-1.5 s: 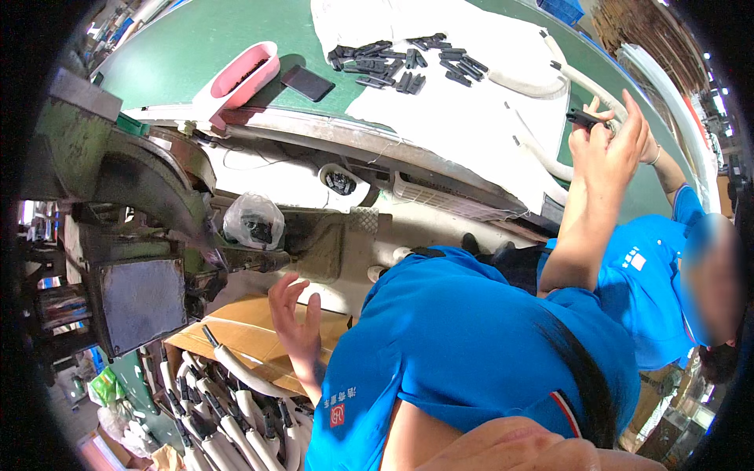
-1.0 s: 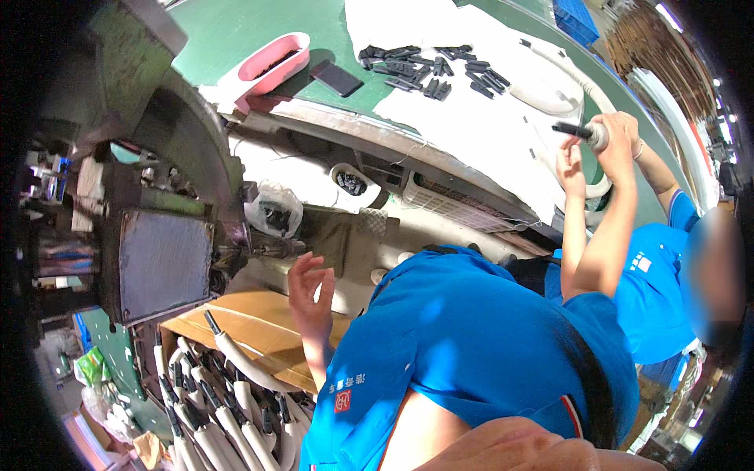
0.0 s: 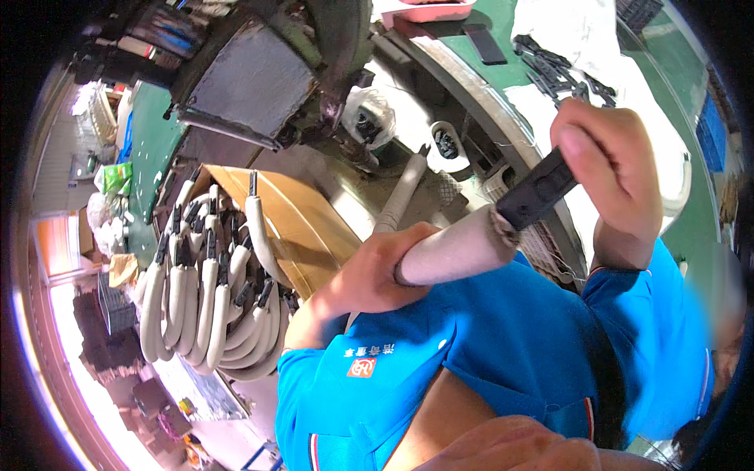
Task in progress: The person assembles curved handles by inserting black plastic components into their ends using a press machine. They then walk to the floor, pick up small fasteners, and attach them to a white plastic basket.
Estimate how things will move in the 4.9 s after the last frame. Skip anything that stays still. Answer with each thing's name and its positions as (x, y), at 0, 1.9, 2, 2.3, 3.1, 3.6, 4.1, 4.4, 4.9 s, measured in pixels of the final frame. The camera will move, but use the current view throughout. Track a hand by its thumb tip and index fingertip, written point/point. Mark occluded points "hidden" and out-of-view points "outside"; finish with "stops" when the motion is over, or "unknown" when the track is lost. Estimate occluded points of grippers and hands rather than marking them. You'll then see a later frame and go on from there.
curved gray foam handle: (395, 265) (339, 191) (336, 194) (336, 188) (183, 388) (152, 291) (141, 289) stops
curved gray foam handle: hidden hidden hidden hidden hidden hidden (642, 233) (641, 236) (503, 217)
left hand: (426, 285)/(443, 240) (347, 209)/(333, 197) (344, 211)/(332, 200) (352, 210)/(341, 197) outside/(174, 467) (152, 304)/(134, 288) (238, 265)/(227, 225) (349, 286)/(361, 247) (533, 233)/(525, 188)
right hand: (567, 138)/(571, 152) (380, 122)/(381, 117) (377, 125)/(378, 120) (370, 114)/(370, 112) (345, 134)/(348, 132) (510, 148)/(506, 147) (616, 177)/(627, 173) (629, 189)/(641, 192) (490, 230)/(511, 201)

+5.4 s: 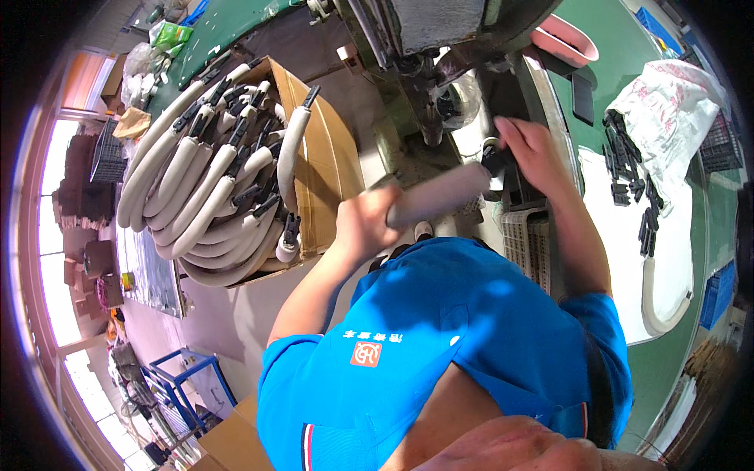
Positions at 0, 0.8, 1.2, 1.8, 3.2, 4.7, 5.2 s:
curved gray foam handle: (401, 212) (378, 156) (384, 152) (391, 146) (77, 206) (154, 148) (154, 148)
curved gray foam handle: hidden hidden hidden hidden (604, 349) (415, 217) (380, 187)
left hand: (402, 217)/(399, 195) (378, 161)/(371, 144) (383, 167)/(377, 143) (381, 165)/(377, 145) (94, 192)/(78, 196) (422, 228)/(430, 190) (381, 188)/(375, 167)
right hand: (501, 123)/(507, 142) (444, 73)/(448, 57) (448, 77)/(447, 91) (453, 111)/(451, 105) (500, 121)/(496, 121) (605, 147)/(574, 147) (457, 90)/(462, 99)

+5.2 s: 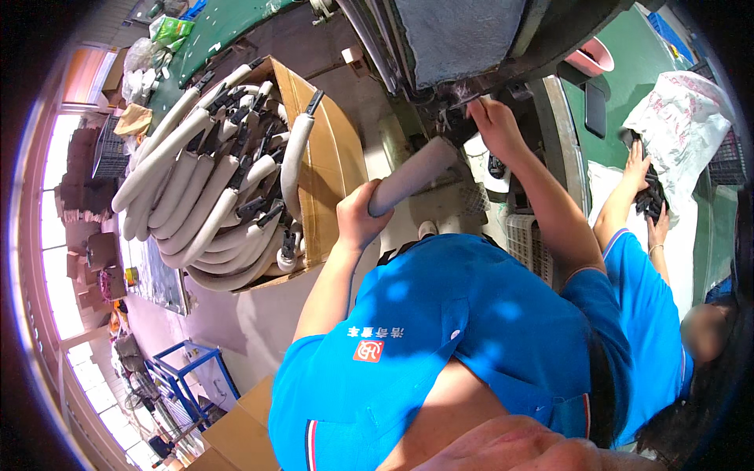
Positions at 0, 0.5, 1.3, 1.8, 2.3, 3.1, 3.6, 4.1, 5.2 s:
curved gray foam handle: (386, 197) (385, 180) (399, 171) (383, 208) (263, 263) (137, 156) hidden hidden hidden
curved gray foam handle: (637, 360) (637, 360) (637, 360) (637, 360) (637, 360) (637, 360) (607, 338) (622, 321) (353, 253)
left hand: (387, 204)/(381, 183) (385, 190)/(376, 169) (383, 188)/(377, 168) (375, 216)/(372, 198) (227, 270)/(210, 256) (139, 161)/(140, 147) (144, 123)/(135, 118) unknown
right hand: (470, 104)/(473, 113) (459, 88)/(455, 80) (459, 107)/(455, 95) (470, 109)/(469, 108) (479, 105)/(478, 109) (588, 205)/(584, 201) (602, 303)/(613, 303) (635, 306)/(644, 304) (479, 108)/(479, 107)

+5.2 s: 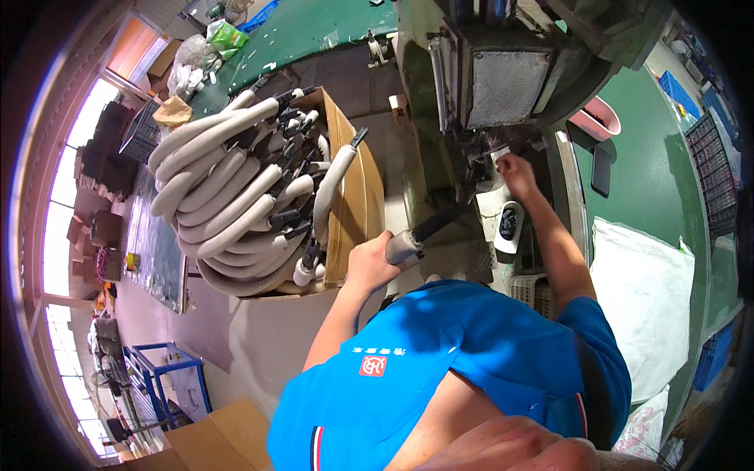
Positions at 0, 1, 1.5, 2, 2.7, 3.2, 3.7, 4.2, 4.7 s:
curved gray foam handle: (395, 253) (426, 181) (426, 176) (428, 176) (428, 181) (379, 213) (263, 272) (108, 195) (155, 168)
left hand: (405, 261)/(393, 242) (450, 194)/(442, 175) (440, 194)/(432, 176) (427, 196)/(428, 170) (422, 197)/(423, 170) (385, 219)/(381, 199) (223, 259)/(199, 248) (137, 156)/(136, 144) (198, 169)/(191, 140)
right hand: (501, 164)/(500, 163) (496, 145)/(497, 148) (486, 136)/(488, 126) (492, 149)/(490, 154) (491, 148)/(491, 151) (520, 167)/(508, 188) (548, 207)/(545, 217) (539, 197)/(537, 210) (543, 211)/(537, 212)

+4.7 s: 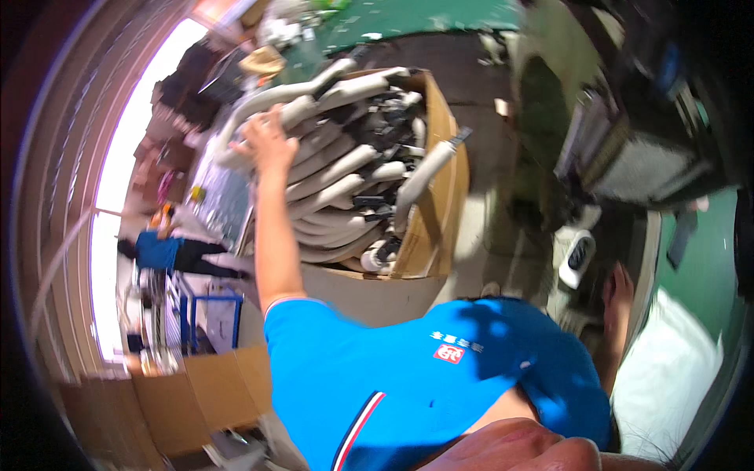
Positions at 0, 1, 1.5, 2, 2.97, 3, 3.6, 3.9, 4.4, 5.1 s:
left hand: (284, 140)/(279, 110) (443, 187)/(442, 173) (520, 204)/(519, 189) (502, 178)/(513, 174) (514, 194)/(523, 190) (513, 193)/(522, 189) (513, 194)/(522, 188) (502, 183)/(511, 169) (522, 175)/(525, 154) (529, 171)/(530, 173)
right hand: (617, 268)/(611, 267) (598, 195)/(592, 194) (604, 185)/(600, 179) (618, 153)/(619, 149) (608, 82)/(593, 87) (606, 78)/(590, 86) (608, 77)/(591, 92) (595, 156)/(591, 149) (567, 207)/(566, 199) (581, 198)/(566, 192)

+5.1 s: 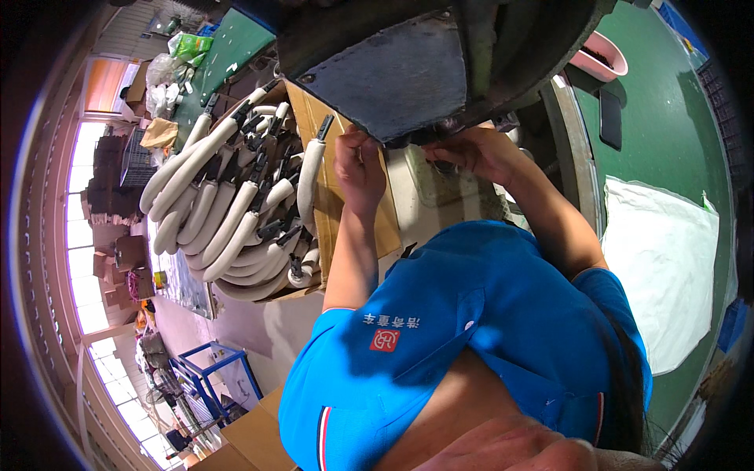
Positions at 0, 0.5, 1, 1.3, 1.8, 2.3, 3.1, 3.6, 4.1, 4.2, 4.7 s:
left hand: (366, 136)/(367, 139) (369, 139)/(368, 141) (370, 141)/(370, 146) (370, 139)/(369, 145) (359, 143)/(360, 129) (383, 178)/(373, 165) (402, 267)/(391, 253) (376, 347)/(369, 344) (385, 319)/(384, 323) (386, 313)/(385, 315) (382, 298)/(382, 300)
right hand: (451, 130)/(433, 131) (450, 124)/(436, 128) (445, 133)/(437, 132) (450, 129)/(443, 128) (521, 109)/(514, 107) (592, 49)/(590, 50) (524, 241)/(523, 243) (509, 329)/(510, 331) (532, 326)/(532, 327) (531, 329)/(532, 332) (523, 367)/(527, 367)

